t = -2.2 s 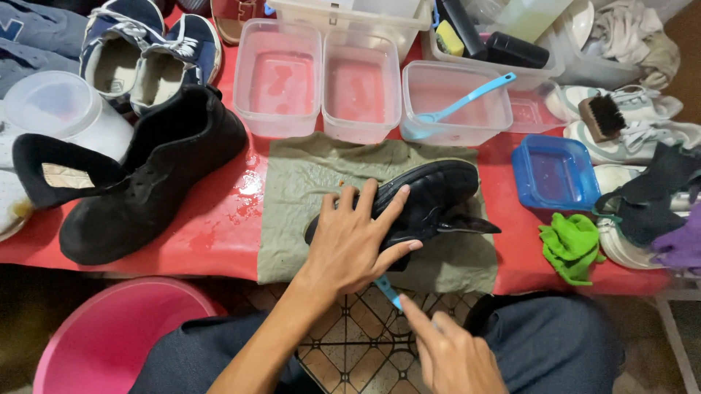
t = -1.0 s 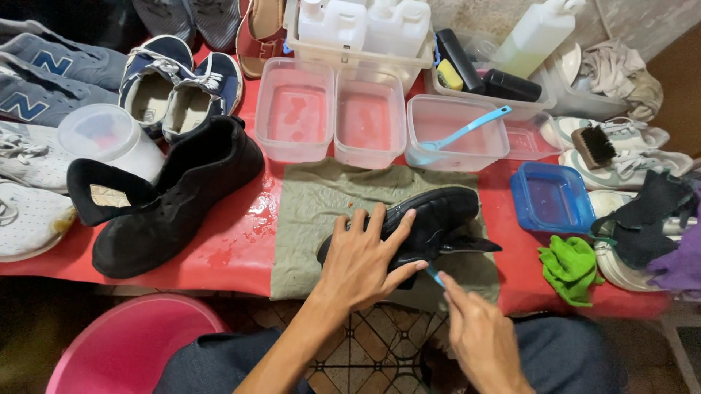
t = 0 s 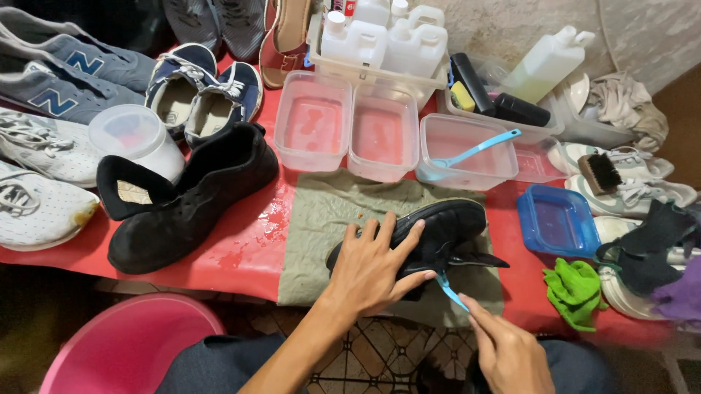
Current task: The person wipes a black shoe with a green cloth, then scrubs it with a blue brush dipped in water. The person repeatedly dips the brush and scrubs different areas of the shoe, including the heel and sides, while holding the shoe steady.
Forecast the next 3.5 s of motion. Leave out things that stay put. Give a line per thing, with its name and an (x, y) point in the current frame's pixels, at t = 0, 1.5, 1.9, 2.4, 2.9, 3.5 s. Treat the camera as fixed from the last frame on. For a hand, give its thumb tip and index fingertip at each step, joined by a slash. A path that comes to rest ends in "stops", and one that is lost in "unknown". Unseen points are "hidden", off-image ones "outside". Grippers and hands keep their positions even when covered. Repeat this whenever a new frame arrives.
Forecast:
blue long-handled brush: (453, 295) (402, 317) (422, 312) (464, 173) (320, 139) (446, 203)
left hand: (433, 273)/(420, 222) (433, 274)/(422, 222) (434, 271)/(423, 220) (433, 270)/(418, 218) (430, 272)/(411, 227) (420, 242)/(408, 200)
right hand: (475, 324)/(464, 294) (429, 358)/(408, 320) (450, 352)/(437, 320) (486, 195)/(475, 179) (342, 136)/(342, 150) (479, 234)/(463, 210)

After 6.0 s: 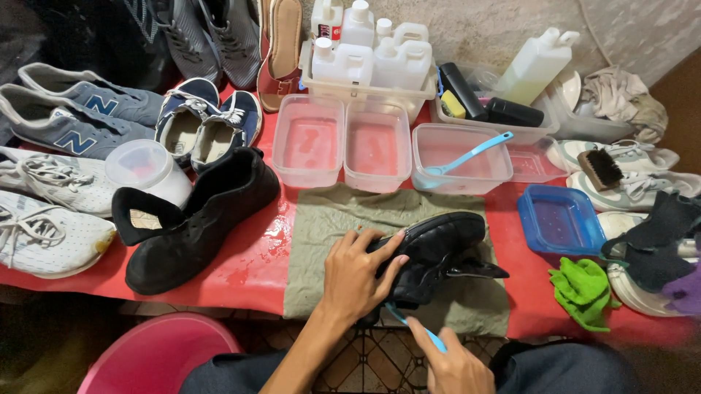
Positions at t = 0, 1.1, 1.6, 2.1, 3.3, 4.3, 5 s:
black leather shoe: (421, 260) (420, 262) (420, 260) (410, 255) (404, 235) (410, 243) (422, 243)
blue long-handled brush: (418, 328) hidden hidden (472, 325) (413, 257) (396, 323) (409, 314)
left hand: (404, 256)/(405, 233) (399, 252)/(403, 232) (401, 254)/(404, 234) (385, 253)/(385, 237) (375, 289)/(370, 222) (373, 294)/(391, 241) (371, 303)/(399, 243)

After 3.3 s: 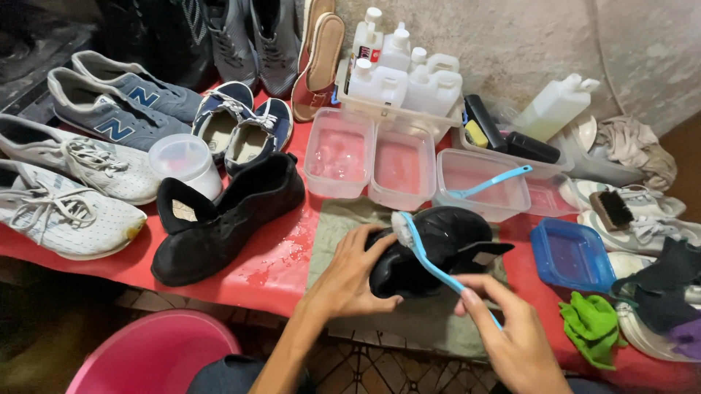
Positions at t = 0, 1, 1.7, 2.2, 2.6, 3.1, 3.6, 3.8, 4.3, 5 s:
black leather shoe: (432, 252) (436, 260) (446, 261) (438, 260) (435, 260) (436, 260) (437, 256) (438, 257) (432, 255) (419, 262)
blue long-handled brush: (440, 274) (413, 338) (427, 331) (440, 320) (429, 317) (416, 323) (420, 323) (457, 313) (499, 280) (351, 161)
left hand: (398, 302)/(399, 236) (393, 306)/(419, 256) (390, 316)/(426, 259) (387, 309)/(418, 257) (387, 308)/(418, 256) (391, 310)/(418, 256) (388, 310)/(416, 255) (396, 311)/(417, 254) (384, 306)/(407, 242) (376, 304)/(404, 236)
right hand: (465, 292)/(450, 285) (438, 355)/(416, 341) (437, 351)/(412, 335) (449, 329)/(425, 321) (445, 334)/(421, 329) (430, 340)/(407, 342) (432, 343)/(414, 349) (464, 323)/(444, 324) (523, 305)/(502, 307) (377, 161)/(377, 162)

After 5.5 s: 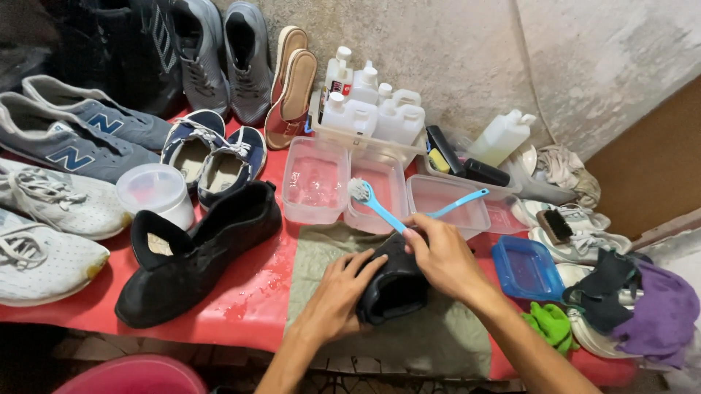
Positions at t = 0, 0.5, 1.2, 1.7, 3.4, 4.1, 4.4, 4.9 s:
black leather shoe: (399, 276) (411, 270) (416, 278) (421, 284) (422, 282) (420, 287) (423, 285) (426, 291)
blue long-handled brush: (390, 219) (436, 335) (413, 332) (410, 343) (399, 357) (433, 326) (417, 342) (398, 348)
left hand: (369, 326)/(384, 256) (371, 326)/(385, 258) (365, 333)/(394, 272) (365, 332)/(402, 279) (365, 319)/(398, 276) (366, 320)/(401, 279) (361, 328)/(401, 279) (372, 343)/(401, 280)
right hand: (407, 232)/(400, 235) (461, 355)/(447, 353) (429, 347)/(415, 361) (423, 353)/(411, 367) (432, 365)/(415, 375) (435, 323)/(425, 338) (421, 326)/(417, 314) (408, 328)/(412, 304)

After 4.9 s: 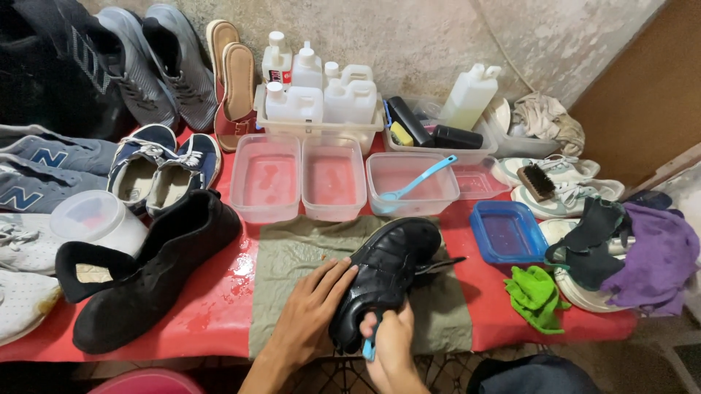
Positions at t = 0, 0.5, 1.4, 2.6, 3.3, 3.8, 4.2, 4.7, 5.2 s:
black leather shoe: (386, 274) (382, 268) (388, 278) (369, 273) (368, 279) (370, 279) (372, 280) (374, 267) (380, 270)
blue long-handled brush: (372, 334) (383, 317) (432, 306) (314, 187) (272, 196) (285, 194) (291, 190) (504, 232) (523, 249)
left hand: (338, 334)/(354, 267) (331, 329)/(352, 262) (329, 315)/(359, 271) (338, 326)/(343, 264) (342, 324)/(348, 267) (349, 328)/(348, 268) (342, 325)/(348, 268) (333, 321)/(355, 268) (343, 309)/(361, 277)
right hand: (382, 312)/(383, 287) (389, 315)/(380, 326) (440, 321)/(428, 302) (324, 201)/(322, 190) (288, 192)/(292, 195) (299, 198)/(303, 200) (317, 203)/(314, 198) (526, 249)/(517, 238) (544, 257)/(537, 254)

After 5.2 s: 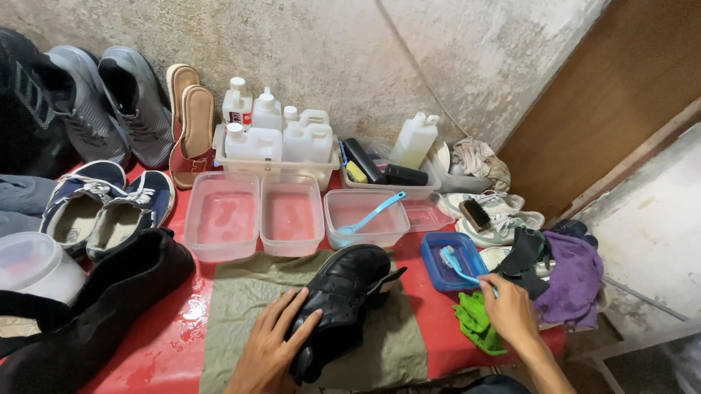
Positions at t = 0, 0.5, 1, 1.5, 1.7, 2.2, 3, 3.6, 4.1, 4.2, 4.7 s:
blue long-handled brush: (468, 277) (461, 276) (474, 272) (397, 374) (368, 365) (358, 378) (380, 350) (373, 376) (393, 359) (382, 390) (397, 345)
left hand: (301, 347)/(319, 312) (301, 343)/(321, 308) (301, 341)/(321, 304) (289, 353)/(317, 300) (293, 348)/(321, 309) (295, 347)/(323, 311) (285, 358)/(321, 309) (286, 353)/(320, 308) (291, 348)/(322, 309) (294, 344)/(321, 310) (284, 361)/(320, 307)
right hand: (485, 283)/(480, 281) (474, 279)/(472, 278) (496, 283)/(487, 282) (431, 389)/(417, 380) (397, 381)/(383, 355) outside/(373, 371) (403, 371)/(389, 347) outside/(384, 368) outside/(391, 360) outside/(389, 386) (418, 385)/(399, 349)

